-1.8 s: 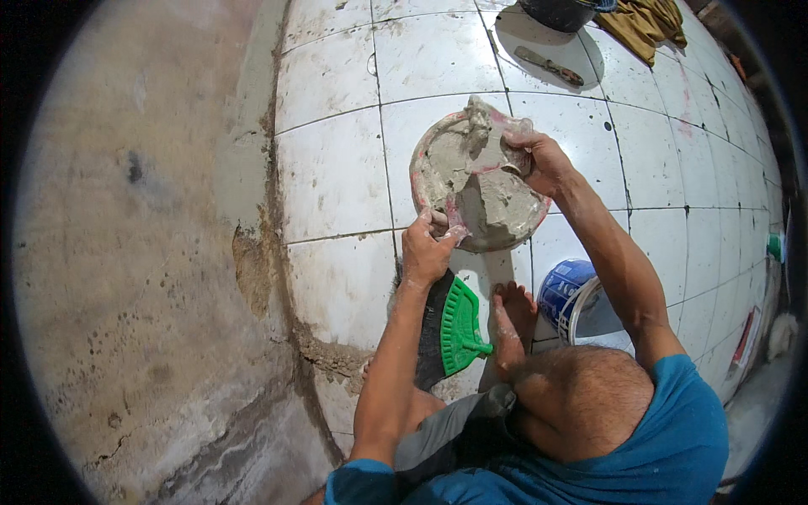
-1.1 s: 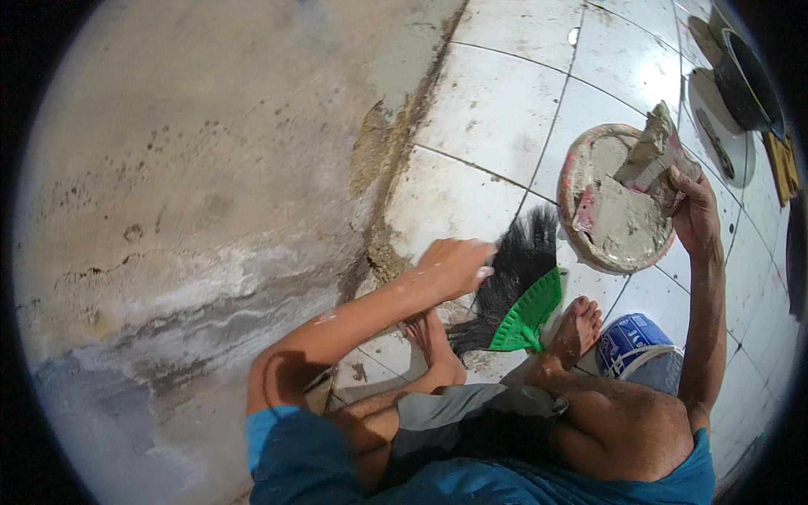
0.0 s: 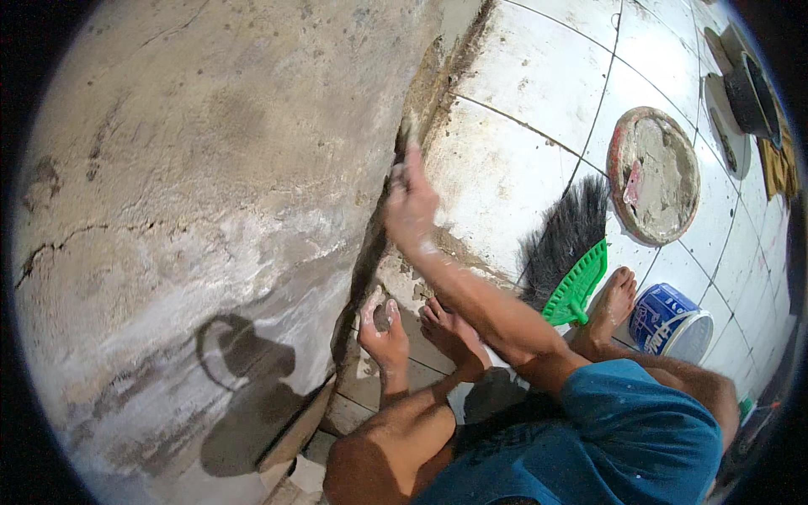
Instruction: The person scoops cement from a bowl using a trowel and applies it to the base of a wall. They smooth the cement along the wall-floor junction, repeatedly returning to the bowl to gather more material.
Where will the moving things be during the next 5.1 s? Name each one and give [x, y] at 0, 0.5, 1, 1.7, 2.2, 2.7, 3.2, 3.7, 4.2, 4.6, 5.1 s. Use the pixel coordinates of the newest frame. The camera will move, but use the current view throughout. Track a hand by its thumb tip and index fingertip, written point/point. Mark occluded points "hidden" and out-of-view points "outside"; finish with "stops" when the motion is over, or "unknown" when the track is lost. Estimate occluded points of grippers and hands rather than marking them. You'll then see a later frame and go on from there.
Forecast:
cement-covered trowel: [412, 141] [436, 171] [370, 189] [425, 110] [377, 204] [364, 232] [396, 193] [433, 117] [410, 86] [383, 140] [698, 136]
left hand: [392, 303]/[379, 292] [382, 305]/[371, 293] [384, 305]/[375, 295] [385, 308]/[375, 298] [379, 310]/[369, 301] [368, 321]/[354, 312] [371, 319]/[361, 309] [373, 313]/[365, 304] [375, 319]/[363, 309] [366, 303]/[363, 292] [451, 269]/[448, 247]
right hand: [407, 170]/[420, 140] [440, 175]/[435, 173] [391, 228]/[387, 176] [451, 152]/[432, 117] [402, 240]/[382, 209] [380, 264]/[369, 232] [396, 208]/[391, 207] [433, 165]/[438, 126] [393, 140]/[402, 101] [428, 196]/[419, 147] [680, 146]/[680, 139]

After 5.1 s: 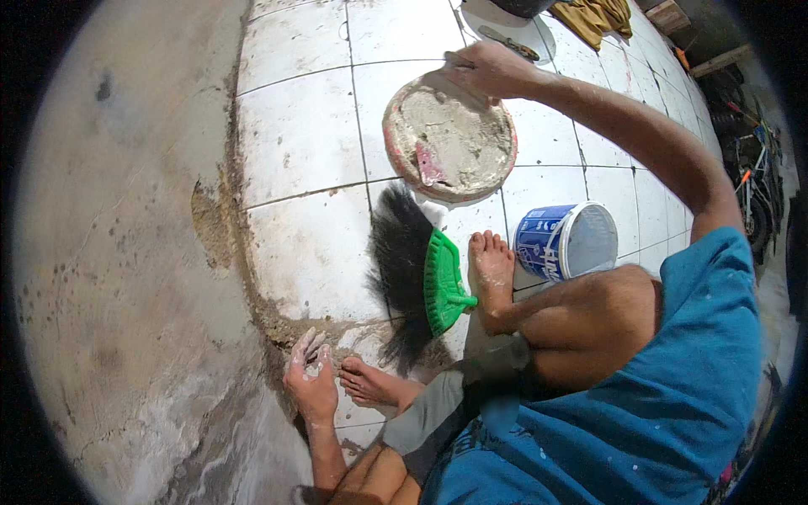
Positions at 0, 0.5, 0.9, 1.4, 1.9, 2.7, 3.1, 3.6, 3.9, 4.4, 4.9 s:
cement-covered trowel: [452, 73] [494, 139] [494, 139] [494, 139] [494, 139] [494, 139] [494, 139] [494, 139] [484, 147] [476, 146] [486, 156]
pink-handled scraper: [429, 162] [429, 162] [429, 162] [429, 162] [429, 162] [429, 162] [420, 162] [426, 167] [432, 162] [403, 160] [387, 175]
black bucket with yellow handle: [524, 5] [524, 5] outside outside [558, 58] [558, 93] stops
left hand: [323, 349]/[311, 333] [353, 312]/[342, 290] [421, 243]/[410, 225] [434, 225]/[422, 211] [442, 230]/[432, 213] [416, 225]/[401, 216] [417, 181]/[396, 179] [419, 185]/[407, 190] [424, 180]/[412, 184] [410, 175]/[388, 182] [626, 210]/[604, 181]
right hand: [443, 97]/[444, 90] [528, 37]/[532, 28] outside [547, 25]/[545, 16] [567, 111]/[560, 94] [518, 116]/[519, 121] [549, 109]/[549, 113] [538, 99]/[537, 97] [505, 160]/[509, 153] [489, 151]/[489, 146] [496, 144]/[499, 141]

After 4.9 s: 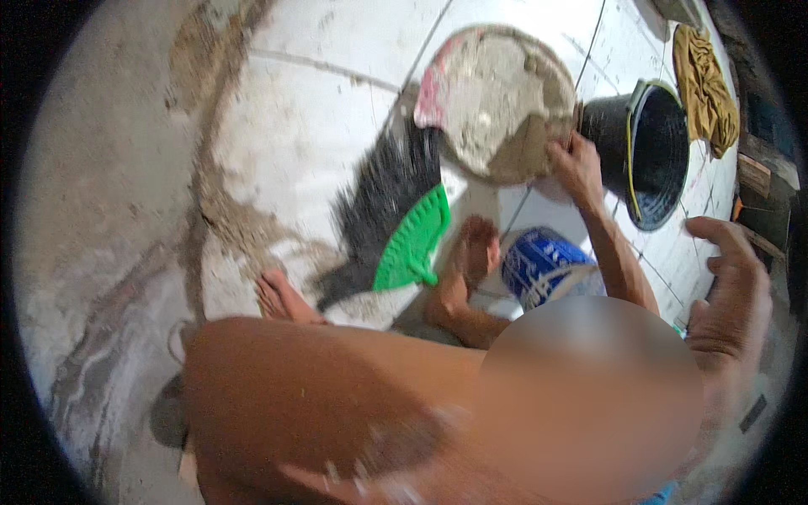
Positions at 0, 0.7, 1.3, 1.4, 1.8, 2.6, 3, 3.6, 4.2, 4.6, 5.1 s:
round red cement bowl: [499, 106] [506, 104] [475, 92] [458, 86] [436, 83] [443, 83] [434, 88] [440, 90] [442, 95] [444, 92] [442, 84]
cement-covered trowel: [540, 145] [556, 166] [534, 154] [523, 146] [514, 127] [516, 48] [484, 62] [499, 37] [484, 41] [491, 42] [487, 17]
left hand: [656, 338]/[659, 294] [471, 46]/[451, 34] [415, 49]/[409, 28] [393, 55]/[385, 27] [367, 74]/[355, 38] [369, 74]/[360, 50] [364, 76]/[357, 55] [363, 77]/[357, 53] [367, 82]/[358, 56] [368, 76]/[361, 48] [364, 75]/[356, 52]
right hand: [557, 142]/[560, 141] [570, 168]/[563, 173] [550, 155]/[538, 166] [541, 148]/[530, 159] [531, 127]/[524, 134] [519, 37]/[521, 40] [506, 76]/[508, 74] [511, 43]/[514, 43] [499, 47]/[497, 49] [515, 50]/[514, 51] [494, 11]/[495, 16]

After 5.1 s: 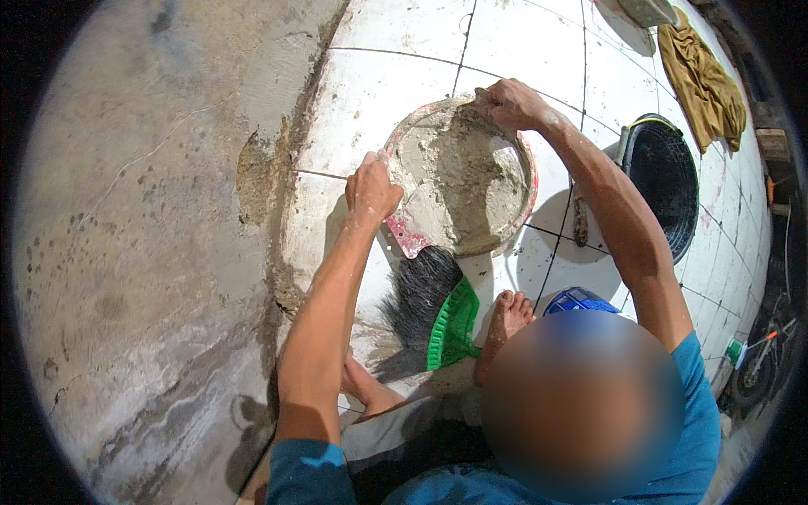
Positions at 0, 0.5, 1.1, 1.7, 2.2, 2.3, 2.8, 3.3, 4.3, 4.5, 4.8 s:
round red cement bowl: [460, 178] [458, 177] [457, 174] [462, 174] [463, 175] [460, 178] [457, 186] [463, 184] [476, 201] stops
cement-covered trowel: [480, 109] [460, 127] [447, 126] [443, 124] [457, 144] [467, 120] [421, 160] [417, 150] [456, 148] [442, 157] [462, 169]
left hand: [391, 188]/[381, 168] [392, 186]/[382, 174] [395, 185]/[385, 175] [394, 184]/[384, 168] [390, 182]/[381, 170] [392, 182]/[382, 170] [392, 181]/[378, 172] [387, 181]/[381, 166] [408, 177]/[400, 172] stops
right hand: [482, 105]/[485, 107] [477, 144]/[468, 137] [458, 134]/[453, 129] [457, 123]/[447, 119] [477, 147]/[473, 141] [477, 131]/[474, 124] [452, 168]/[442, 165] [442, 164]/[437, 158] [475, 145]/[465, 139] [475, 165]/[459, 162] [486, 158]/[477, 156]

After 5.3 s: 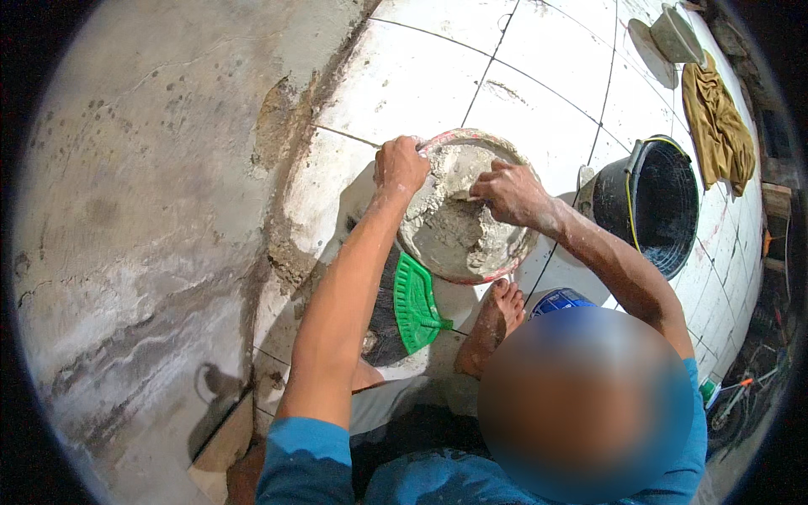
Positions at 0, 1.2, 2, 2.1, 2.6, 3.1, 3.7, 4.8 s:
round red cement bowl: [468, 206] [492, 199] stops
cement-covered trowel: [470, 187] [526, 174] [482, 154] [481, 164] [519, 151] [532, 175] [544, 175] [496, 194]
pink-handled scraper: hidden [425, 181] [436, 222] [437, 226] [439, 210] [440, 148] [456, 146] [437, 191]
left hand: [417, 160]/[412, 156] [419, 191]/[413, 184] [429, 233]/[421, 227] [432, 233]/[423, 231] [438, 223]/[426, 219] [432, 159]/[416, 148] [441, 157]/[433, 137] [431, 205]/[420, 193]
right hand: [492, 204]/[481, 194] [530, 173]/[535, 173] [500, 167]/[495, 154] [493, 183]/[489, 167] [520, 156]/[523, 153] [534, 174]/[535, 177] [548, 165]/[544, 161] [516, 202]/[504, 193]

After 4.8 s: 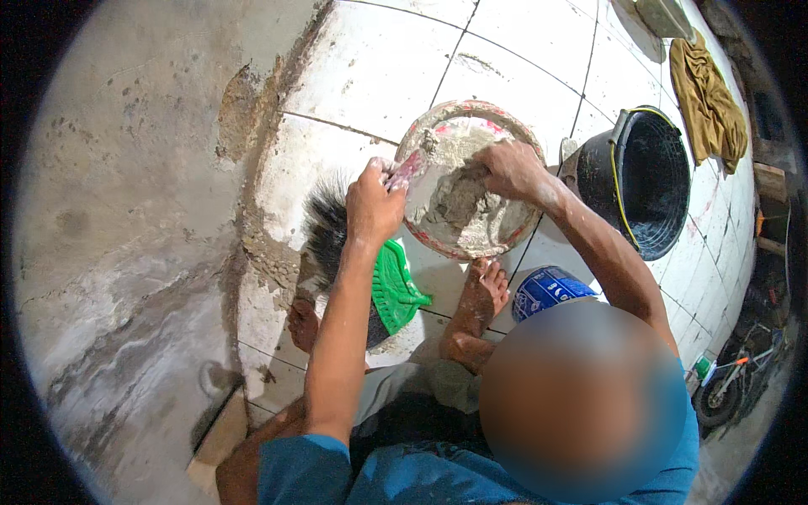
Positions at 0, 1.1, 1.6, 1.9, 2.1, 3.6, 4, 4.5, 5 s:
cement-covered trowel: [473, 170] [469, 160] [511, 165] [505, 173] [505, 181] [506, 186] [485, 194] [506, 186] [519, 189]
pink-handled scraper: [408, 169] [409, 209] [486, 196] [487, 186] [485, 187] [418, 204] [425, 200] [426, 201] [432, 202]
left hand: [403, 184]/[391, 173] [404, 214]/[395, 209] [479, 232]/[461, 216] [482, 221]/[471, 206] [482, 217]/[471, 205] [421, 222]/[404, 211] [425, 220]/[409, 211] [424, 221]/[411, 210] [427, 209]/[414, 202]
right hand: [494, 177]/[481, 169] [479, 159]/[479, 151] [513, 187]/[513, 177] [515, 197]/[507, 184] [511, 209]/[505, 181] [521, 202]/[525, 194] [508, 217]/[506, 207] [516, 194]/[523, 191] [635, 153]/[625, 152]

